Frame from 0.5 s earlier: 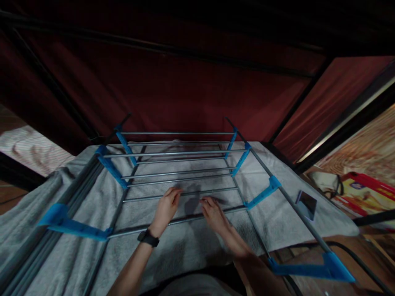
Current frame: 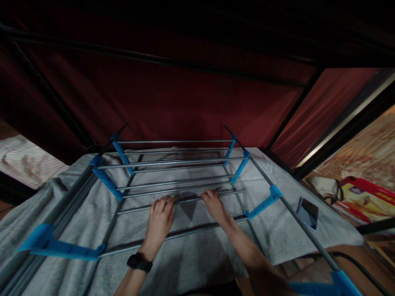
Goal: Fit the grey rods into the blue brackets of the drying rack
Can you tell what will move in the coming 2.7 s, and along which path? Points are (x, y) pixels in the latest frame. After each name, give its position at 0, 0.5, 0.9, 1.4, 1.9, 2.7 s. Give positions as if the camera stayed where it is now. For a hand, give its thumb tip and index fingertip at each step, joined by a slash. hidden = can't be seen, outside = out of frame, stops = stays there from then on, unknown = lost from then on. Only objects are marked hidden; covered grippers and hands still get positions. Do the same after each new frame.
grey metal rod: (184, 200) (181, 190) (182, 186) (179, 183) (178, 177) (179, 175)
left hand: (171, 208)/(177, 200) (169, 197)/(176, 190) (170, 193)/(178, 185) (170, 189)/(179, 181) (166, 182)/(173, 174) (88, 171)/(112, 176)
right hand: (206, 200)/(200, 200) (202, 185)/(198, 184) (204, 183)/(199, 181) (202, 180)/(197, 178) (192, 177)/(182, 174) (196, 178)/(183, 175)

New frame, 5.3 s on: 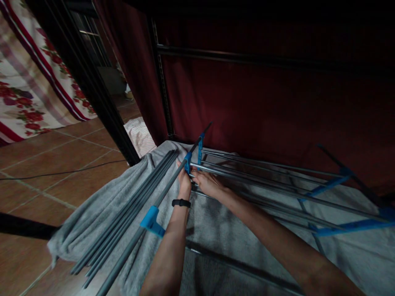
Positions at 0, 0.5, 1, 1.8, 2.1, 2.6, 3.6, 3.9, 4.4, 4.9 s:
grey drying rack with blue brackets: (259, 218) (261, 222) (257, 224) (249, 218) (249, 218) (243, 214) stops
grey metal rod: (256, 198) (261, 197) (253, 192) (249, 191) (250, 191) (250, 188) (247, 189) stops
left hand: (179, 157)/(188, 168) (179, 161)/(187, 168) (181, 165)/(188, 168) (205, 172)/(209, 175) (202, 172)/(208, 173) (202, 170)/(208, 172) (199, 175)/(205, 176) (199, 176)/(205, 177) stops
right hand: (194, 180)/(187, 176) (193, 178)/(190, 176) (197, 177)/(190, 170) (224, 194)/(214, 185) (343, 237)/(346, 228) (343, 219)/(344, 219) (341, 220)/(340, 219) (341, 220)/(339, 218) (341, 220)/(338, 217) (343, 221)/(341, 219)

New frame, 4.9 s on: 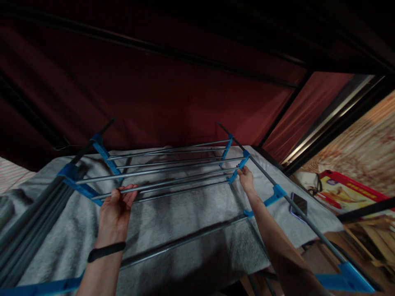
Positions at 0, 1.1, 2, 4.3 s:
grey drying rack with blue brackets: (174, 201) (174, 202) (185, 206) (186, 203)
left hand: (118, 191)/(123, 190) (119, 189)/(124, 188) (121, 182)/(124, 187) (98, 186)/(93, 188)

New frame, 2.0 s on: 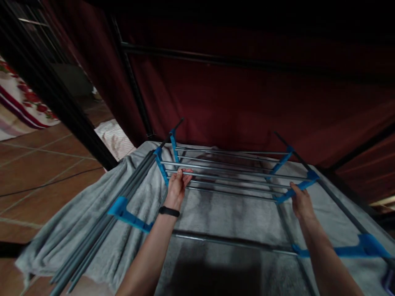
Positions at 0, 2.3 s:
left hand: (183, 167)/(184, 171) (170, 166)/(167, 166)

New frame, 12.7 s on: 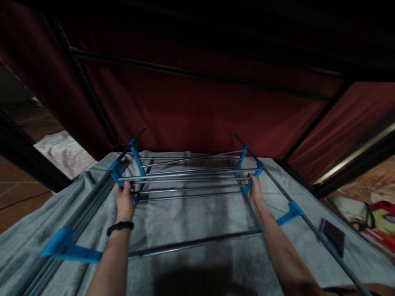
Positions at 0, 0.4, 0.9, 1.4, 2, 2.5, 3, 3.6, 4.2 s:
grey drying rack with blue brackets: (193, 207) (194, 208) (199, 205) (199, 205) (200, 206) (200, 205) stops
right hand: (250, 174)/(251, 176) (250, 176)/(251, 175) (231, 190)/(232, 186) (208, 172)/(207, 172) (209, 170)/(209, 171) (209, 170)/(209, 172) (205, 177)/(204, 176) (196, 188)/(190, 182) (194, 186)/(189, 184)

